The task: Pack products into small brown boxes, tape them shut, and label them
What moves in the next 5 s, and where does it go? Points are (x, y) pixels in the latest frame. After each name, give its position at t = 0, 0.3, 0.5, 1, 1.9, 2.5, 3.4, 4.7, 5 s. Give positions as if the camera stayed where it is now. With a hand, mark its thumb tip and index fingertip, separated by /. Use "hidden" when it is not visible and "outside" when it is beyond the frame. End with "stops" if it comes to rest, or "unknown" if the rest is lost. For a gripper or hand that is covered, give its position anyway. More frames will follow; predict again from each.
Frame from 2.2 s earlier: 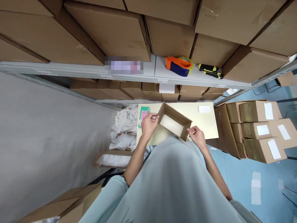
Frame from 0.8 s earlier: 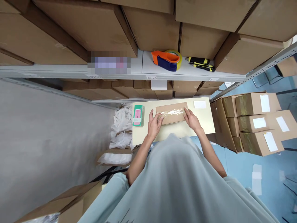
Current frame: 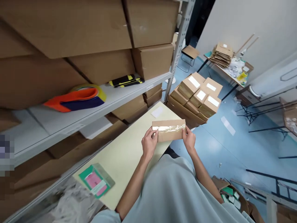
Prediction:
small brown cardboard box: (169, 130) (168, 131) (155, 131) (131, 145) (136, 147) (122, 159) stops
orange and blue tape dispenser: (78, 99) (78, 99) (78, 99) (78, 99) (78, 99) (74, 98) (117, 145) (128, 163) (139, 162)
left hand: (157, 132)/(157, 131) (155, 131)/(153, 128) (141, 138)/(140, 135) (123, 159)/(119, 157) (126, 155)/(123, 155) (92, 119)/(85, 112) (125, 161)/(122, 157) (112, 187)/(117, 184) (121, 212)/(126, 198)
right hand: (183, 128)/(184, 126) (183, 129)/(182, 128) (171, 125)/(170, 126) (146, 130)/(148, 131) (149, 131)/(152, 132) (89, 104)/(83, 95) (122, 159)/(121, 149) (144, 166)/(144, 164) (151, 164)/(154, 159)

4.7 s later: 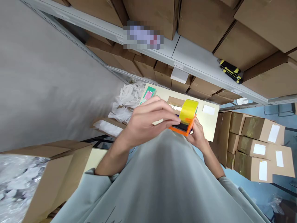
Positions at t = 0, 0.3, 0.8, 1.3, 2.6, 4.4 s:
small brown cardboard box: (175, 105) (175, 105) (175, 105) (175, 110) (174, 111) (181, 111)
orange and blue tape dispenser: (186, 119) (189, 129) (186, 121) (181, 108) (180, 109) (196, 116)
left hand: (179, 121)/(179, 122) (174, 142)/(183, 139) (166, 107)/(165, 109) (166, 103)/(164, 105) (167, 106)/(164, 105) (169, 106)/(167, 108)
right hand: (180, 130)/(181, 129) (184, 136)/(185, 135) (184, 128)/(187, 126) (176, 111)/(185, 112) (171, 113)/(181, 112) (198, 119)/(200, 118)

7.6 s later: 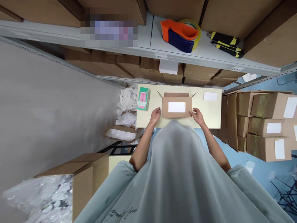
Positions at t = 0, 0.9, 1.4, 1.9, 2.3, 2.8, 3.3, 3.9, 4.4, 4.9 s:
small brown cardboard box: (177, 105) (179, 107) (179, 105) (179, 109) (181, 108) (179, 114) (124, 176) (97, 211) outside outside
left hand: (163, 110)/(163, 107) (153, 108)/(154, 109) (171, 111)/(169, 109) (171, 120)/(168, 111) (169, 120)/(161, 106) (162, 117)/(157, 108) (124, 176)/(112, 176) (113, 205)/(107, 210) outside outside
right hand: (189, 109)/(191, 109) (200, 111)/(201, 109) (188, 100)/(184, 95) (190, 101)/(187, 99) (190, 99)/(187, 96) (191, 117)/(200, 106) (147, 151)/(145, 136) (109, 176)/(97, 167) (70, 207)/(52, 204) outside

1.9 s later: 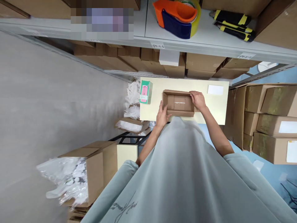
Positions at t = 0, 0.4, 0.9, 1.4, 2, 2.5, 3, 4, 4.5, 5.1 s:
small brown cardboard box: (178, 103) (180, 102) (177, 108) (125, 163) (106, 189) (74, 222) outside outside outside (95, 198)
crumpled piece of bubble wrap: hidden hidden hidden hidden hidden hidden (68, 194) (84, 209) (112, 175) (109, 182)
left hand: (171, 114)/(168, 105) (169, 113)/(161, 99) (162, 110)/(157, 101) (128, 163)/(118, 162) (120, 186)/(116, 189) (98, 201)/(90, 209) (73, 215)/(69, 215) (86, 213)/(89, 208) (114, 179)/(110, 178) (112, 194)/(106, 198)
right hand: (191, 95)/(189, 92) (191, 93)/(188, 89) (192, 111)/(202, 100) (147, 143)/(145, 129) (115, 162)/(105, 153) (83, 184)/(69, 180) (68, 196)/(72, 194) (75, 210)/(79, 206) (109, 171)/(113, 168) (106, 167)/(103, 161)

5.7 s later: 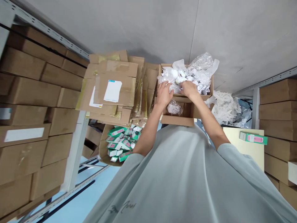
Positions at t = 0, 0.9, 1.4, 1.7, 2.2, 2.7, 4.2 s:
small brown cardboard box: (179, 111) (179, 110) (178, 113) (187, 128) (217, 163) (249, 184) (257, 180)
crumpled piece of bubble wrap: (174, 108) (174, 108) (175, 111) (183, 126) (215, 155) (249, 177) (255, 170)
small white wad of packing filler: (183, 85) (186, 112) (184, 116) (190, 133) (211, 160) (231, 173) (223, 164)
left hand: (173, 90)/(173, 84) (162, 108)/(158, 101) (157, 111)/(154, 105) (168, 119)/(168, 114) (207, 144)/(207, 140) (245, 165)/(245, 162) unknown
right hand: (180, 91)/(180, 87) (196, 109)/(198, 105) (198, 117)/(197, 118) (206, 137)/(205, 139) (233, 190)/(224, 186) (262, 214)/(247, 205) outside/(275, 220)

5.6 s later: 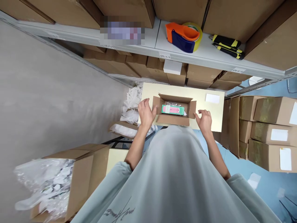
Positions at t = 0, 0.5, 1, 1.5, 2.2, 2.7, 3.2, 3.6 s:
small brown cardboard box: (174, 110) (172, 115) (136, 151) (89, 210) outside outside stops
green and pink product box: (173, 110) (171, 113) (134, 153) (84, 219) outside outside stops
crumpled piece of bubble wrap: (170, 103) (147, 132) (118, 168) (82, 212) outside outside outside hidden
white sheet of packing material: (26, 166) (26, 166) (26, 166) (26, 166) (26, 166) (37, 171) (24, 193) (28, 192)
left hand: (156, 106)/(153, 100) (152, 116)/(151, 118) (118, 162)/(120, 162) (86, 222)/(90, 222) outside outside outside outside
right hand: (195, 113)/(196, 112) (193, 114)/(192, 116) (155, 136)/(158, 136) (100, 181)/(108, 174) (62, 185)/(67, 176) (42, 174)/(45, 170) (40, 192)/(52, 188) (33, 191)/(40, 186)

